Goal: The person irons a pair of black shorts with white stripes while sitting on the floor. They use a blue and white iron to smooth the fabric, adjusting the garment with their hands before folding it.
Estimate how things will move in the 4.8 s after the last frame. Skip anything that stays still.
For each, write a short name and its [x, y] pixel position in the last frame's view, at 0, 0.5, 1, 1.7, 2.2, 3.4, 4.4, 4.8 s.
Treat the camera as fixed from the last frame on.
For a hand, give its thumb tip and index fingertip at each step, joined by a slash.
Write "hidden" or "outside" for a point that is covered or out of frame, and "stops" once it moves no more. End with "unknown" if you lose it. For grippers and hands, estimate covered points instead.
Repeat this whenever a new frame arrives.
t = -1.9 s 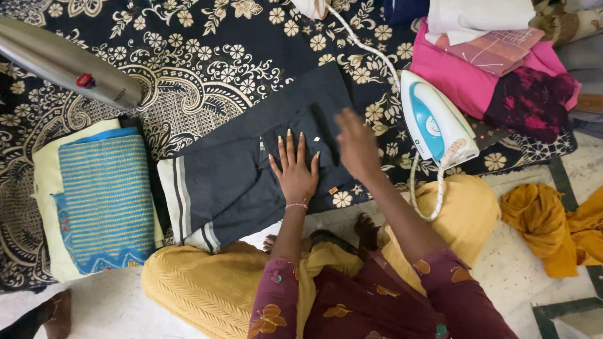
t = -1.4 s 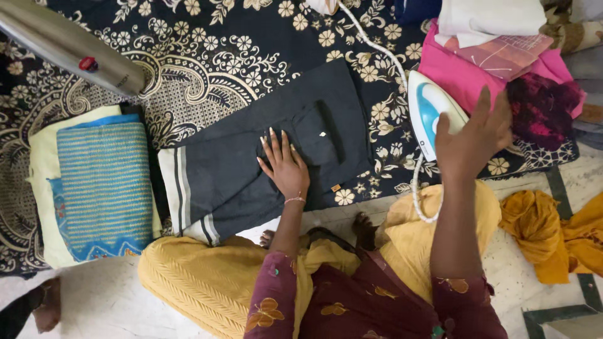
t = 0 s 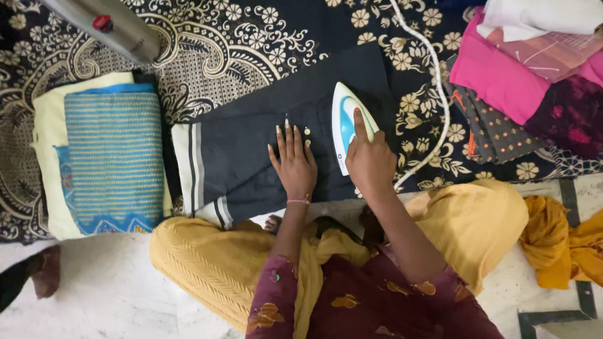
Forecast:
blue and white iron: [353, 125] [369, 140] [370, 109] [364, 90] [397, 120] [432, 119] [432, 117] [437, 118]
left hand: [306, 144]/[295, 129] [318, 147]/[307, 126] [319, 146]/[308, 125] [319, 145]/[309, 125] [316, 143]/[307, 125] [375, 166]/[376, 145] [399, 176]/[405, 165] [350, 146]/[332, 122]
right hand: [355, 141]/[360, 109] [378, 147]/[383, 114] [379, 108]/[381, 78] [375, 94]/[378, 59] [406, 132]/[412, 122] [439, 131]/[454, 121] [436, 130]/[453, 120] [439, 134]/[455, 117]

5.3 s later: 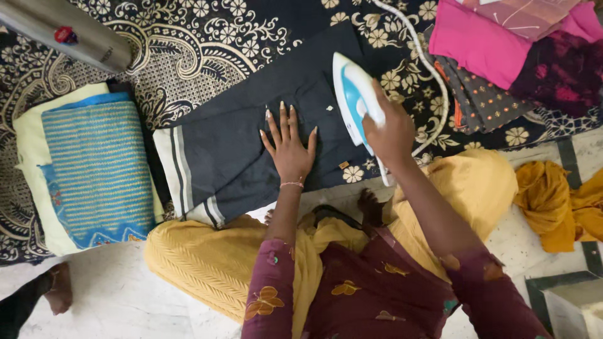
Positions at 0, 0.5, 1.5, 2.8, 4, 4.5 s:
blue and white iron: [358, 100] [354, 89] [361, 72] [285, 81] [365, 102] [358, 108]
left hand: [314, 130]/[290, 107] [312, 128]/[288, 106] [302, 126]/[275, 110] [306, 128]/[264, 116] stops
right hand: [368, 118]/[375, 81] [366, 101]/[372, 64] [366, 94]/[386, 59] [305, 76]/[281, 51] [377, 119]/[415, 93] [360, 144]/[390, 104]

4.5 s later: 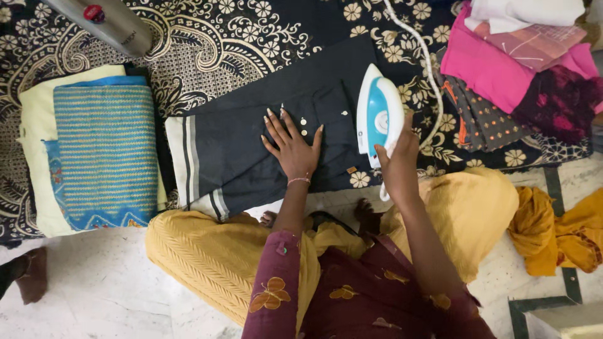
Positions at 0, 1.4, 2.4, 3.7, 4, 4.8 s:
blue and white iron: [380, 115] [374, 117] [384, 117] [385, 117] [386, 106] [373, 89]
left hand: [321, 128]/[281, 113] [304, 126]/[284, 111] stops
right hand: [377, 149]/[413, 113] [371, 147]/[383, 113] [383, 148]/[411, 104] [390, 147]/[415, 103] [396, 137]/[415, 88] [388, 111]/[395, 63]

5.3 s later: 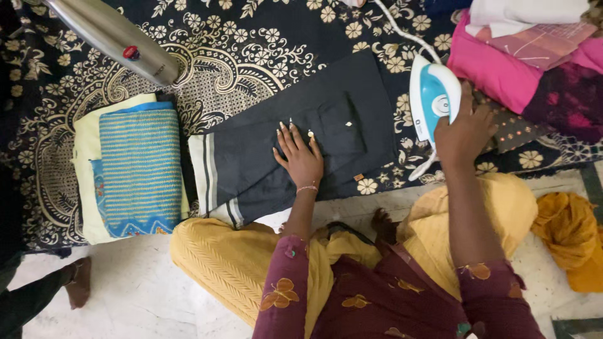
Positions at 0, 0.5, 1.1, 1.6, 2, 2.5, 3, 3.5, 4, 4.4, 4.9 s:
black shorts with white stripes: [287, 143] [287, 143] [285, 143] [350, 136] [319, 145] [304, 145] [292, 139] [297, 139] [284, 136] [282, 136] [277, 150]
left hand: [311, 138]/[291, 125] [308, 141]/[300, 124] [309, 142]/[297, 125] [378, 136]/[367, 115] [249, 147]/[271, 135] [305, 170]/[284, 139] [295, 182]/[289, 168] [281, 172]/[279, 182] [263, 169]/[257, 173] [256, 162]/[236, 157] [286, 162]/[264, 143]
right hand: [448, 115]/[470, 84] [381, 138]/[399, 115] [363, 130]/[371, 127] [395, 115]/[411, 117] [277, 176]/[275, 162] [323, 138]/[324, 107] [318, 117]/[304, 99] [270, 134]/[275, 102] [308, 153]/[313, 132] [301, 170]/[303, 143] [292, 138]/[293, 113]

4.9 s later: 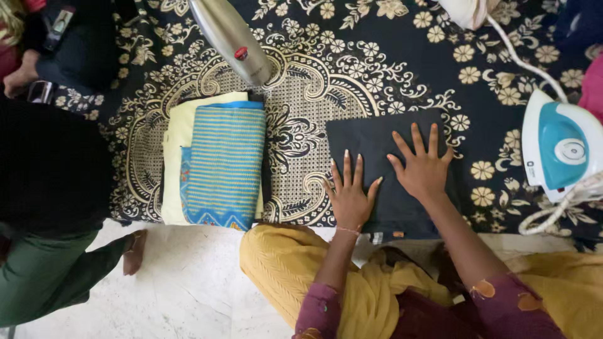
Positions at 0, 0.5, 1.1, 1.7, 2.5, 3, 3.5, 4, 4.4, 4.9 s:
black shorts with white stripes: [388, 171] [388, 171] [388, 171] [388, 171] [399, 167] [403, 172] [400, 169] [402, 169] [404, 168] [411, 170]
left hand: [379, 180]/[359, 156] [374, 174]/[349, 153] [355, 167]/[328, 157] [351, 169]/[333, 160] [348, 189]/[340, 191] [377, 224]/[380, 193] [368, 211]/[379, 194] [366, 206]/[378, 199] [364, 208]/[375, 201] [416, 207]/[401, 171]
right hand: [389, 156]/[396, 132] [400, 158]/[406, 133] [415, 215]/[412, 191] [426, 213]/[416, 199] [436, 217]/[438, 201] [433, 217]/[436, 200] [428, 211]/[432, 195] [418, 203]/[412, 184] [449, 213]/[431, 191] [434, 232]/[427, 210]

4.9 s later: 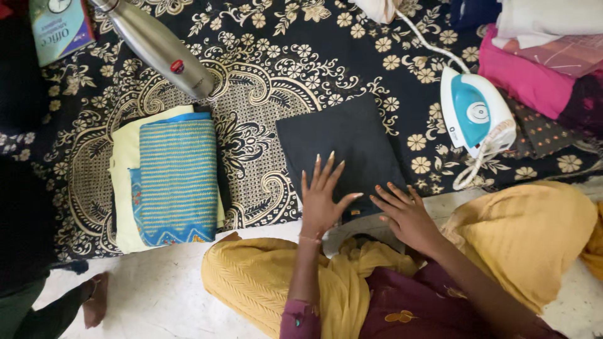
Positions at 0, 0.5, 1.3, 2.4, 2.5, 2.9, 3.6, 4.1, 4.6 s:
blue and white iron: [476, 112] [472, 113] [378, 135] [389, 150] [384, 140] [371, 153] [339, 138] [332, 135] [311, 145]
left hand: [358, 195]/[340, 164] [361, 194]/[341, 161] [337, 184]/[320, 163] [355, 192]/[320, 162] [354, 192]/[320, 162] [303, 179]/[284, 169] [286, 181]/[281, 171] stops
right hand: [382, 216]/[372, 197] [470, 144]/[508, 112] [375, 167]/[392, 123] [389, 183]/[401, 140] [386, 174]/[400, 131] [372, 185]/[381, 141] [342, 164]/[341, 118] [339, 158]/[337, 110] [320, 174]/[316, 129]

